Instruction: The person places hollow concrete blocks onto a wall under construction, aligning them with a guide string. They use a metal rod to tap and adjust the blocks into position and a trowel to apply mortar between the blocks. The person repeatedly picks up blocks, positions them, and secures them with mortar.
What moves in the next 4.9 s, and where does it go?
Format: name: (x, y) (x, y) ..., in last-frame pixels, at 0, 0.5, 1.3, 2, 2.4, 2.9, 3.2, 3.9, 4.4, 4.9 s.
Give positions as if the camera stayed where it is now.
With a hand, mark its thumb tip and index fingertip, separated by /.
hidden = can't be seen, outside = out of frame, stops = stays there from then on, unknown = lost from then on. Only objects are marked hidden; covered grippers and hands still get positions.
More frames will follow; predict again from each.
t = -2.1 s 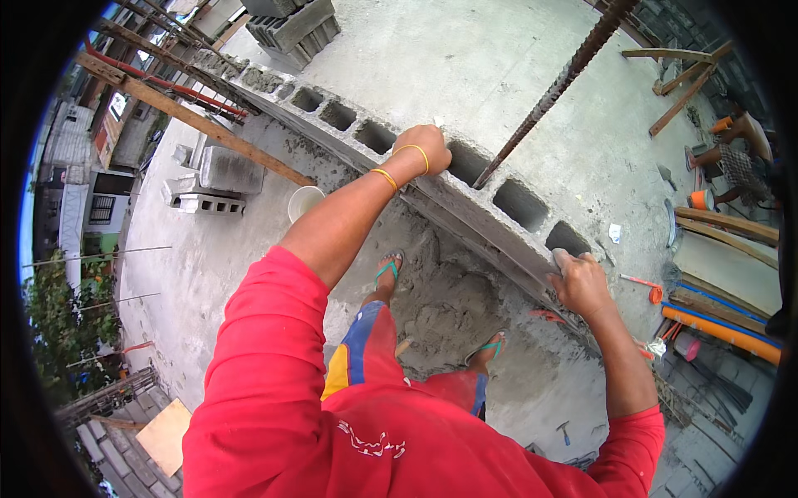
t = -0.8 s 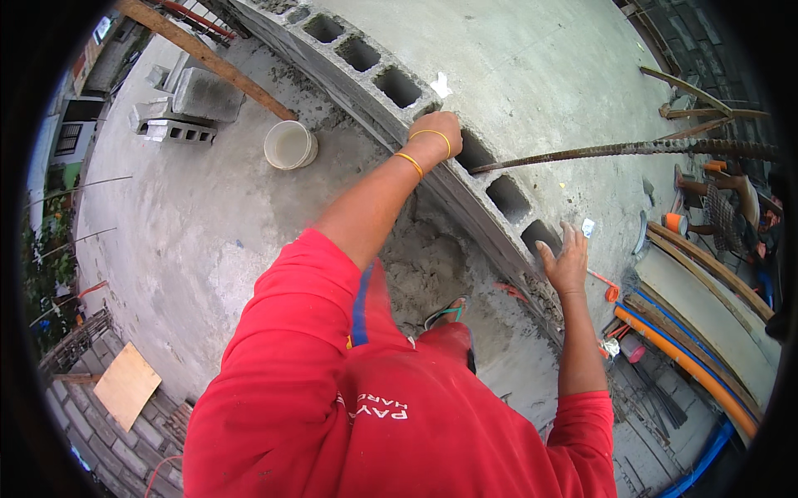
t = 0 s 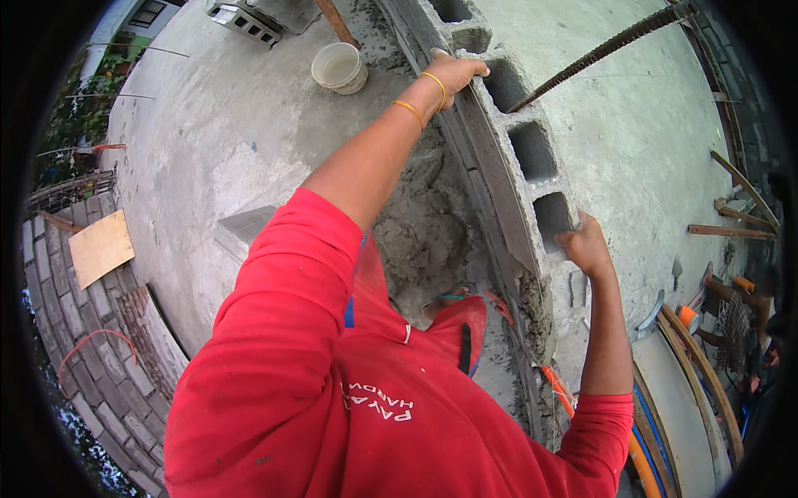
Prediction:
hollow concrete block: (526, 152) (528, 154) (520, 151) (512, 154) (503, 150) (512, 152) stops
left hand: (487, 70)/(451, 64) (481, 72)/(465, 69) (476, 76)/(447, 58) (476, 72)/(458, 70) (474, 71)/(468, 74) (475, 70)/(468, 72) (472, 54)/(450, 66) (343, 172)/(331, 161) (273, 251)/(276, 254) (196, 200)/(205, 202)
right hand: (561, 235)/(564, 216) (564, 237)/(562, 219) (558, 234)/(563, 214) (554, 234)/(562, 213) (591, 220)/(607, 210) (567, 198)/(561, 213) (566, 200)/(561, 211) (571, 229)/(577, 224) (468, 189)/(477, 190) (383, 76)/(396, 79)

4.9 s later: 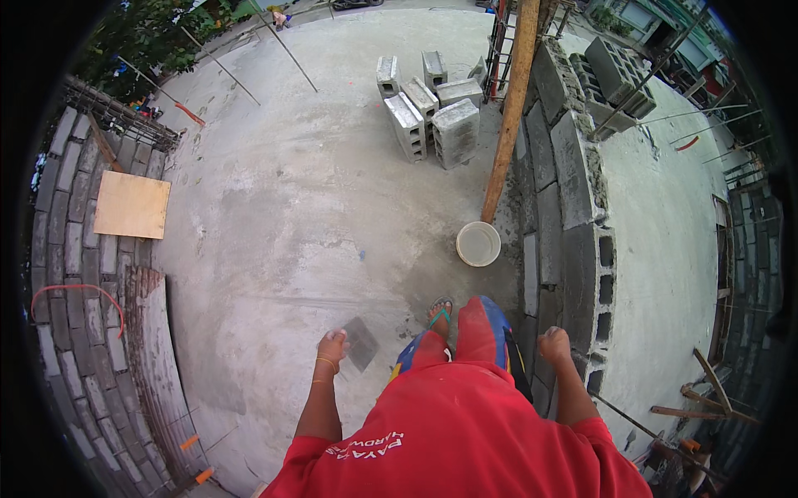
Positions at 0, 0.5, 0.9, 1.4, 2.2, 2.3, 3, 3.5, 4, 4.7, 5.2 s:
hollow concrete block: (405, 126) (405, 126) (405, 126) (405, 126) (403, 131) (406, 133) (349, 215) (277, 288) hidden hidden (300, 473)
left hand: (343, 333)/(342, 330) (326, 318)/(328, 323) (287, 195)/(288, 201) (277, 164)/(276, 172) (253, 185)/(254, 195) (254, 181)/(255, 190) (334, 73)/(336, 76) (385, 145)/(387, 145) (507, 244)/(505, 240) (545, 388)/(546, 377) (481, 469)/(486, 460)
right hand: (541, 338)/(545, 340) (485, 230)/(487, 238) (437, 160)/(441, 168) (379, 114)/(385, 112) (387, 141)/(393, 142) (393, 147)/(399, 147) (312, 216)/(322, 223) (253, 271)/(256, 281) (299, 322)/(291, 330) (360, 428)/(352, 431) (282, 460)/(274, 459)

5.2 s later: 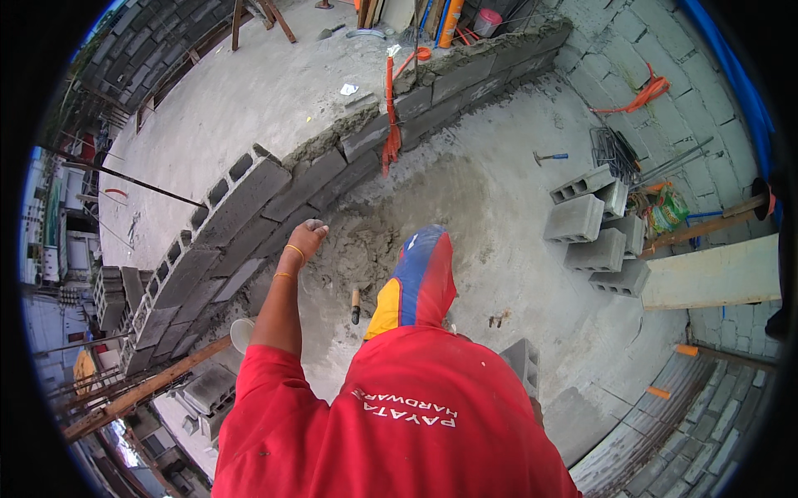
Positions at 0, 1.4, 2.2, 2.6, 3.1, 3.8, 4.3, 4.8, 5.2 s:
hollow concrete block: (524, 370) (428, 50) (311, 102) (318, 117) (318, 115) (319, 118) (319, 117) (322, 124) (319, 124)
left hand: (326, 229)/(323, 227) (415, 62)/(400, 80) (295, 108)/(292, 120) (302, 122)/(300, 132) (303, 125)/(302, 132) (276, 140)/(274, 179) (281, 144)/(277, 180) (281, 151)/(276, 180) (278, 154)/(275, 177)
right hand: (509, 404)/(524, 404) (507, 22)/(493, 15) (368, 74)/(356, 71) (369, 93)/(357, 89) (356, 88)/(343, 84) (353, 90)/(338, 92) (354, 84)/(345, 92) (354, 88)/(340, 94) (352, 88)/(337, 98)

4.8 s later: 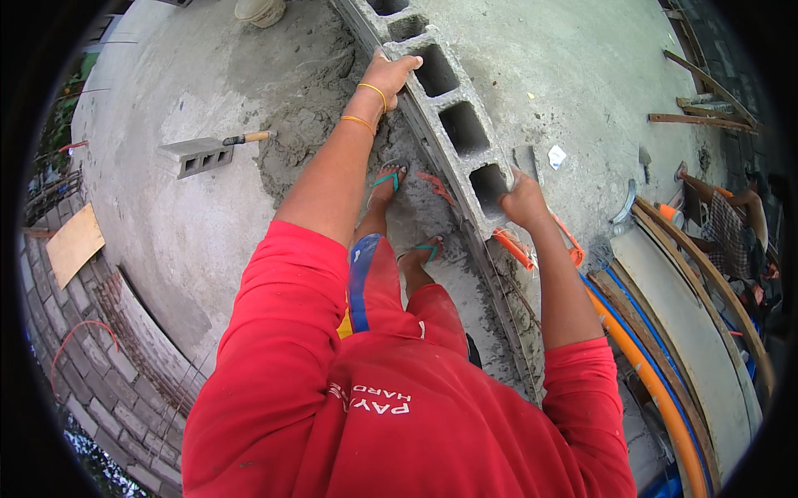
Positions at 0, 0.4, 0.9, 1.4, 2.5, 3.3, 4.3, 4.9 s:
orange conduit pipe bunch: (514, 249) (514, 249) (514, 249) (514, 249) (514, 249) (514, 249) (487, 225) (494, 233)
left hand: (418, 61)/(385, 48) (413, 56)/(390, 48) (409, 54)/(400, 47) (403, 51)/(398, 51) (402, 49)/(391, 50) (339, 74)/(330, 72) (524, 258)/(506, 241) (520, 254)/(510, 240)
right hand: (504, 195)/(506, 169) (503, 193)/(500, 163) (501, 191)/(496, 163) (498, 221)/(516, 202) (464, 347)/(467, 342) (509, 300)/(510, 286) (416, 400)/(414, 398) (440, 390)/(438, 386)

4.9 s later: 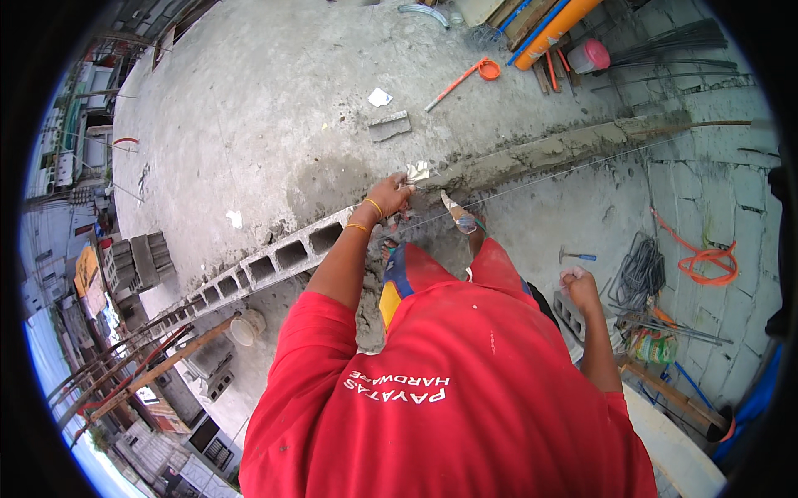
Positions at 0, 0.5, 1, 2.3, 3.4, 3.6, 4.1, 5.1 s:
left hand: (411, 184)/(404, 190) (400, 207)/(399, 205) (402, 219)/(400, 209) (405, 193)/(404, 192) (402, 208)/(401, 204) (406, 207)/(400, 200) (398, 185)/(395, 180) (408, 166)/(404, 170)
right hand: (563, 276)/(561, 277) (553, 259)/(551, 260) (554, 255)/(552, 255) (548, 253)/(545, 254) (560, 243)/(558, 246) (565, 237)/(562, 238) (576, 276)/(573, 277) (557, 349)/(554, 347)

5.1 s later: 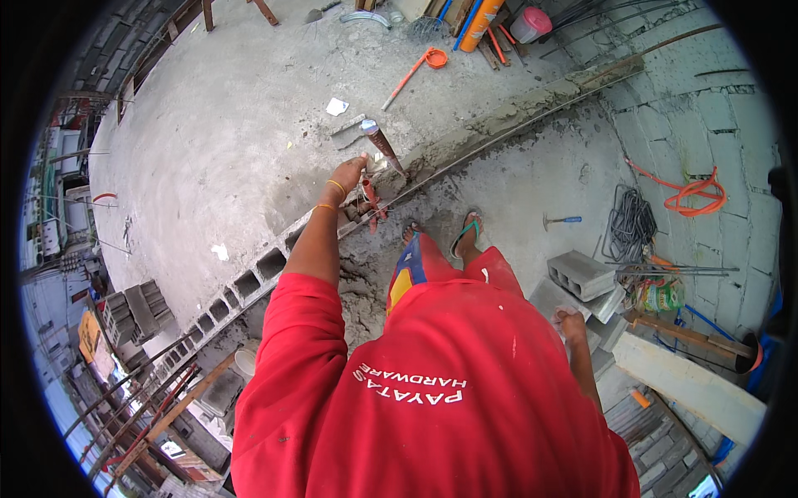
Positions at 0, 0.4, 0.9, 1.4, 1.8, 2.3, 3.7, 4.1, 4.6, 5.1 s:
hollow concrete block: (555, 303) (555, 303) (555, 303) (555, 303) (555, 303) (555, 303) (545, 359) (550, 339) (530, 337) (542, 316)
left hand: (368, 157)/(367, 164) (317, 169)/(323, 163) (400, 311)/(396, 312) (461, 307)/(449, 305) (453, 300)/(442, 294) (435, 351)/(424, 349) (459, 344)/(451, 337) (507, 310)/(504, 299) (454, 297)/(445, 294) (489, 300)/(475, 298)
right hand: (558, 310)/(555, 309) (552, 339)/(550, 342) (563, 334)/(562, 334) (549, 346)/(539, 350) (551, 368)/(537, 370) (554, 354)/(535, 354) (559, 360)/(550, 357) (551, 362)/(558, 347) (578, 388)/(572, 366) (602, 364)/(593, 348)

